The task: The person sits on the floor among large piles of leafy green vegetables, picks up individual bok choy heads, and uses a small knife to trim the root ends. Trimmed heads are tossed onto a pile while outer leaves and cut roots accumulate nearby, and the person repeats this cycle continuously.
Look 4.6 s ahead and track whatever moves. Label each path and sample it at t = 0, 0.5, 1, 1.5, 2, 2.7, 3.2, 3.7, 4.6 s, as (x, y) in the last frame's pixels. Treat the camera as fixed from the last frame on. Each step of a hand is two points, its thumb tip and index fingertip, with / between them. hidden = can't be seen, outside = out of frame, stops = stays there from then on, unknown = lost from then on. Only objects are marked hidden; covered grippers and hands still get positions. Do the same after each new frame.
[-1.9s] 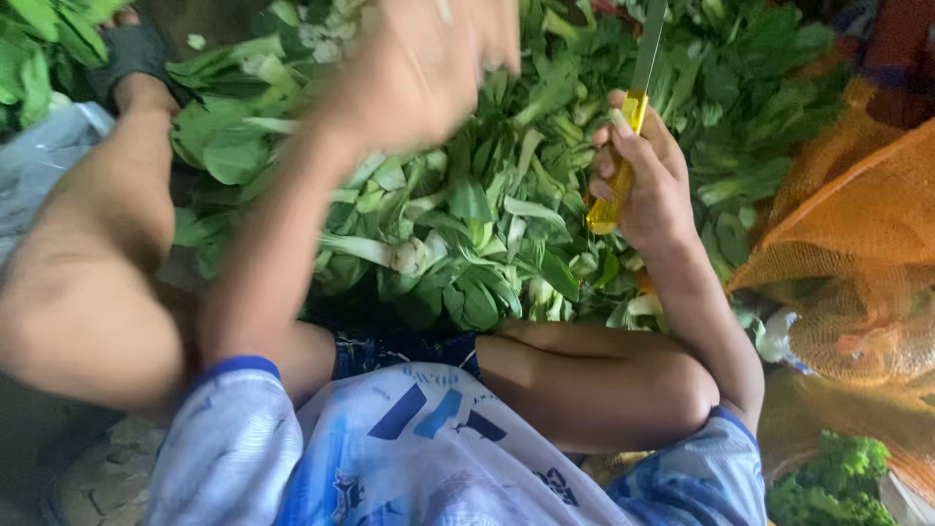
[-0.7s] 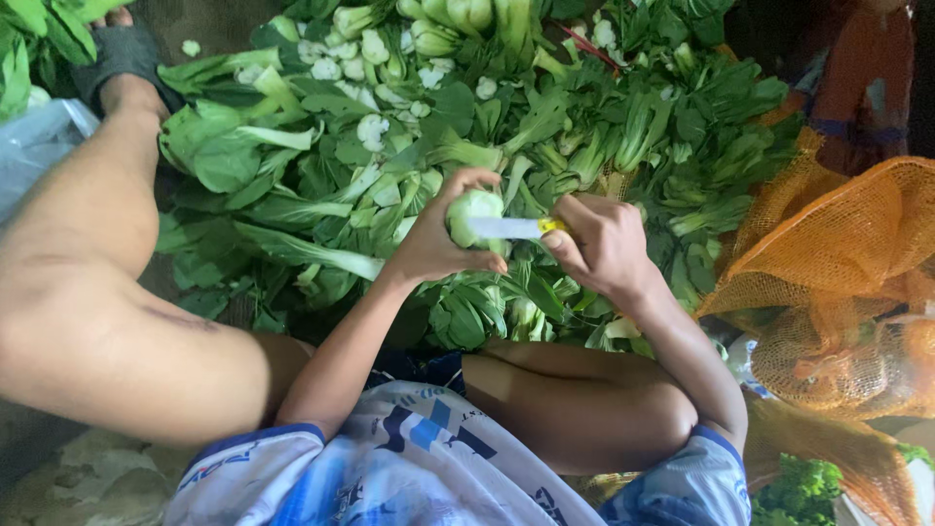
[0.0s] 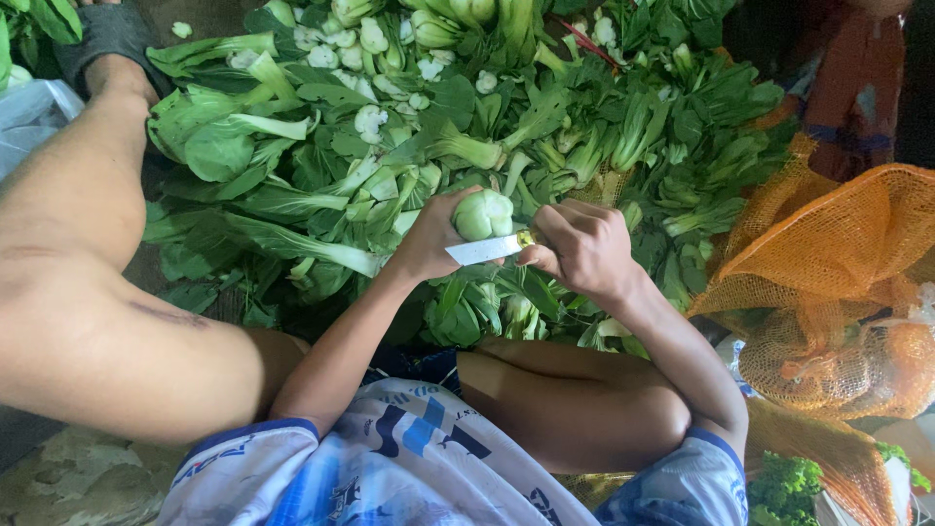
yellow-handled knife: (514, 243) (558, 189) (519, 230) (525, 198) (548, 177) (536, 208) (519, 201) (626, 226) (657, 217)
round-based bok choy head: (481, 219) (485, 230) (484, 211) (482, 220) (512, 198) (501, 229) (471, 284) hidden hidden
left hand: (506, 264)/(499, 216) (503, 275)/(495, 222) (508, 241)/(481, 182) (509, 256)/(481, 200) (503, 199)/(507, 163) (466, 241)/(469, 220) (459, 278)/(469, 259) (168, 115)/(199, 101) (535, 248)/(557, 211)
right hand: (515, 256)/(554, 238) (574, 189)/(573, 213) (518, 243)/(552, 228) (538, 207)/(555, 214) (513, 226)/(518, 180) (512, 258)/(516, 224) (507, 244)/(495, 218) (609, 203)/(611, 202) (615, 227)/(635, 225)

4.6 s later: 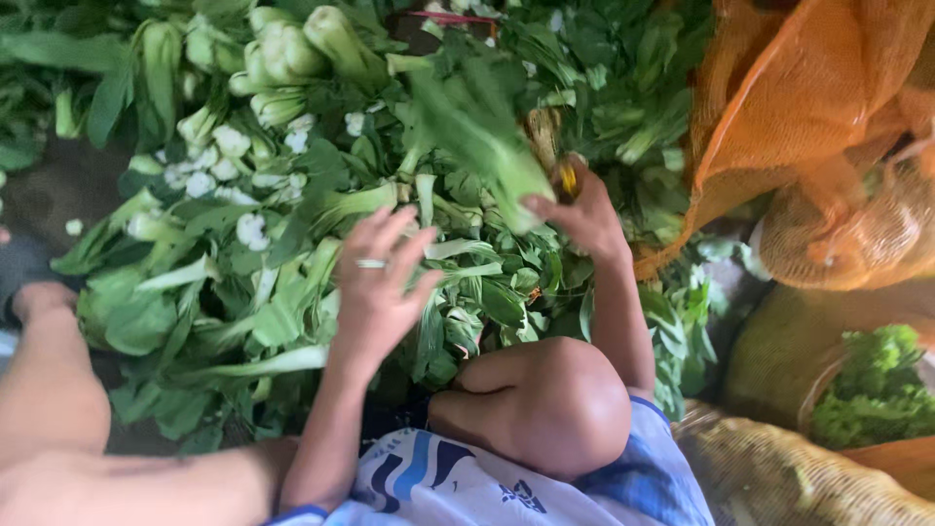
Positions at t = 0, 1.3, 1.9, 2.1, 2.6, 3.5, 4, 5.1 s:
yellow-handled knife: (564, 169) (320, 258) (338, 291) (364, 230) (356, 206) (397, 50) (486, 111) (392, 163)
large bok choy head: (485, 149) (280, 260) (299, 269) (311, 266) (316, 282) (430, 139) hidden hidden
left hand: (437, 274)/(428, 235) (334, 274)/(232, 245) (342, 288)/(239, 259) (346, 284)/(250, 251) (264, 299)/(250, 223) (298, 235)/(260, 212) (366, 294)/(331, 259) (377, 245)/(338, 199)
right hand: (523, 203)/(550, 186) (314, 217)/(358, 228) (325, 249)/(357, 246) (366, 203)/(391, 212) (358, 254)/(344, 210) (408, 76)/(413, 42) (438, 68)/(445, 78) (368, 229)/(387, 213)

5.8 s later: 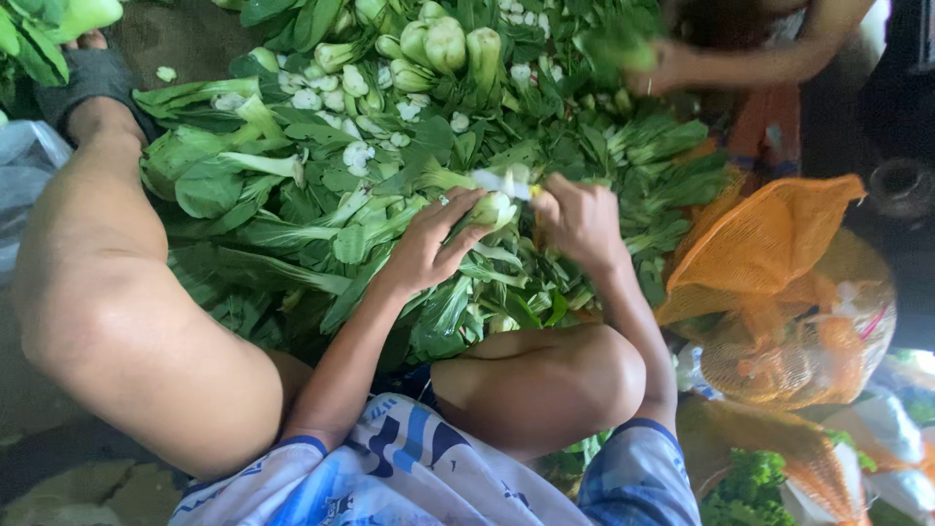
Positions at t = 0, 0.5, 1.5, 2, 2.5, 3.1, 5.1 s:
yellow-handled knife: (526, 190) (562, 247) (519, 223) (516, 212) (525, 209) (545, 215) (591, 313)
small slender bok choy head: (486, 216) (439, 240) (440, 219) (440, 211) (451, 217) (466, 229) hidden
pale-stemmed bok choy head: hidden hidden (470, 195) (476, 191) (488, 208) (509, 221) hidden
left hand: (483, 233)/(484, 192) (443, 237)/(448, 213) (492, 230)/(461, 195) (480, 225)/(464, 175) (486, 237)/(476, 189) (503, 237)/(499, 218) (89, 142)/(129, 141)
right hand: (536, 201)/(561, 207) (540, 251)/(537, 249) (491, 230)/(485, 208) (531, 210)/(547, 220) (532, 199)/(543, 218) (525, 251)/(524, 219) (588, 300)/(583, 296)

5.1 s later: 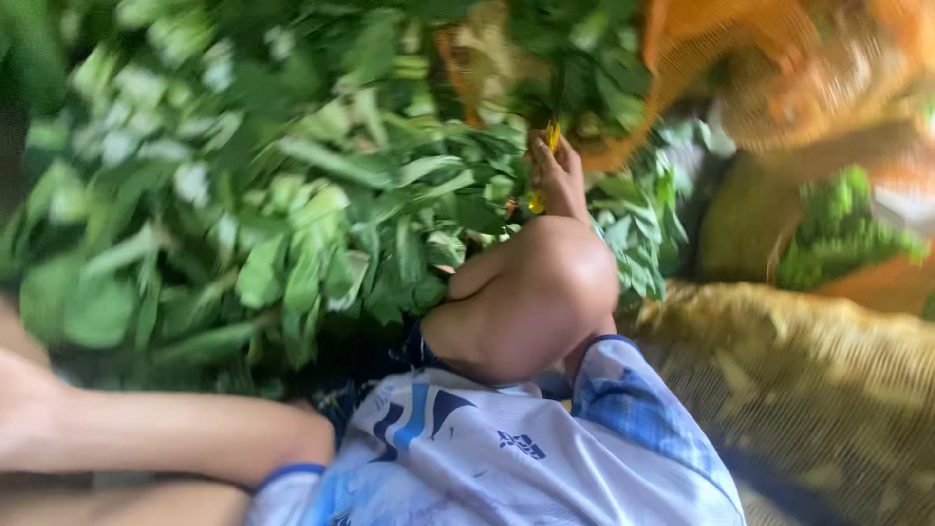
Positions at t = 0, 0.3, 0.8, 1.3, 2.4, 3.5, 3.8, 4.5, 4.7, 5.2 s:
yellow-handled knife: (549, 146) (587, 163) (517, 138) (493, 118) (422, 146) (425, 160) (540, 129) (546, 95) (471, 79) (408, 147)
medium bok choy head: hidden (561, 118) (556, 114) (451, 136) (381, 149) (416, 190) (516, 147) (527, 109) (464, 124) (406, 147)
dark-leafed bok choy head: hidden hidden hidden hidden hidden hidden (565, 89) (497, 89) (411, 120) (337, 147)
left hand: outside (83, 244)/(119, 239) (138, 223)/(166, 226) (416, 184)/(370, 128) (401, 167)/(360, 127) (385, 183)/(372, 169) (338, 187)/(327, 180) (391, 171)/(387, 137) (430, 179)/(425, 123) (386, 161)/(335, 121)
right hand: (537, 135)/(532, 131) (567, 143)/(568, 141) (507, 157)/(519, 152) (462, 187)/(455, 139) (430, 142)/(449, 144) (416, 207)/(403, 169) (504, 158)/(504, 133) (512, 113)/(512, 99) (459, 139)/(443, 108) (417, 168)/(399, 126)

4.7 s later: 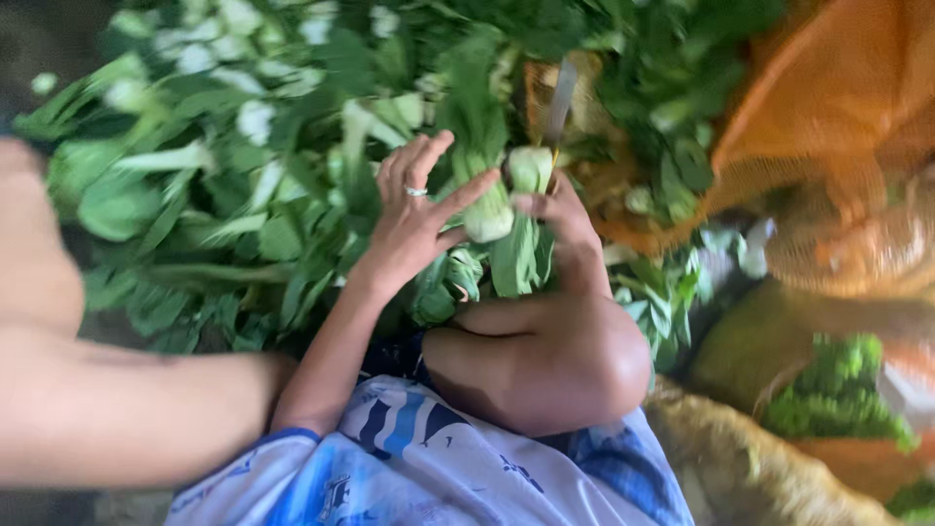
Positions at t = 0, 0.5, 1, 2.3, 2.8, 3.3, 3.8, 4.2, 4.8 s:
yellow-handled knife: (552, 146) (465, 197) (463, 177) hidden (573, 150) (516, 126) (500, 107) (510, 114) (605, 141)
medium bok choy head: (527, 187) (465, 197) (469, 165) (537, 111) hidden hidden hidden hidden hidden
dark-leafed bok choy head: (479, 172) (393, 173) (418, 171) (475, 137) hidden hidden hidden hidden hidden
left hand: (472, 230)/(491, 178) (437, 200)/(401, 142) (454, 205)/(419, 150) (448, 208)/(414, 107) outside (190, 145)/(211, 142) (248, 140)/(264, 140) (258, 140)/(271, 139) (447, 199)/(430, 157)
right hand: (517, 200)/(512, 161) (465, 220)/(464, 174) (451, 194)/(466, 154) (531, 158)/(518, 128) (557, 150)/(553, 140) (500, 137)/(502, 147) (475, 134)/(509, 108) (473, 132)/(502, 113) (559, 165)/(587, 128)

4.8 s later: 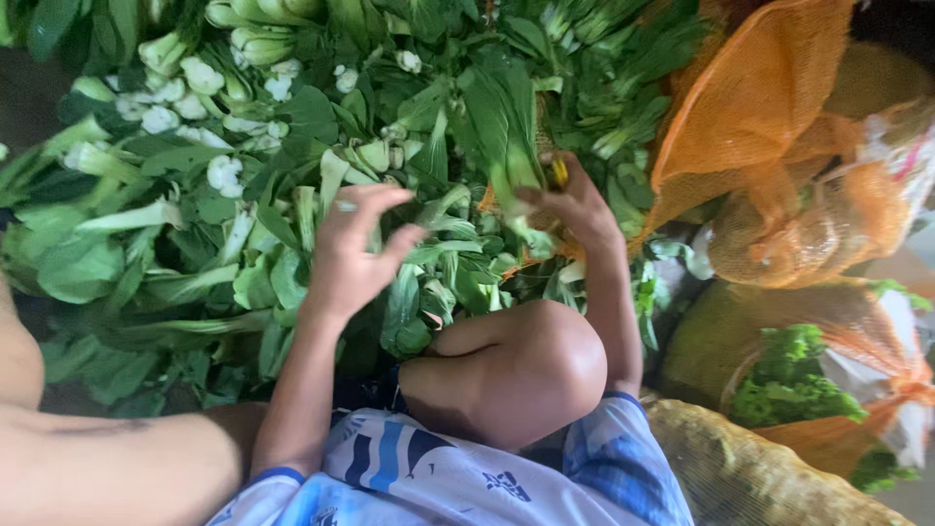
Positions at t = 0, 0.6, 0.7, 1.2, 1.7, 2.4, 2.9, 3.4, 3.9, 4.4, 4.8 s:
yellow-handled knife: (558, 168) (391, 209) (359, 223) (350, 234) (447, 99) (458, 73) (481, 147) (552, 259) (509, 243) (480, 253) (437, 274)
large leafy bok choy head: (505, 149) (310, 207) (306, 207) (337, 202) (361, 230) (458, 210) (389, 257) hidden hidden hidden hidden
small bok choy head: hidden hidden hidden hidden hidden hidden hidden (502, 243) (484, 239) (413, 255) (414, 264)
left hand: (424, 230)/(406, 193) (369, 235)/(270, 159) (379, 246)/(278, 149) (392, 246)/(320, 170) (398, 281)/(370, 201) (329, 171)/(324, 164) (347, 203)/(384, 199) unknown
right hand: (520, 192)/(541, 158) (397, 229)/(424, 193) (359, 203)/(401, 198) (353, 185)/(392, 203) (470, 86)/(477, 79) (449, 151)/(418, 118) (464, 154)/(457, 155) (548, 262)/(534, 254) (484, 255)/(503, 244) (470, 265)/(457, 250) (463, 254)/(462, 272)

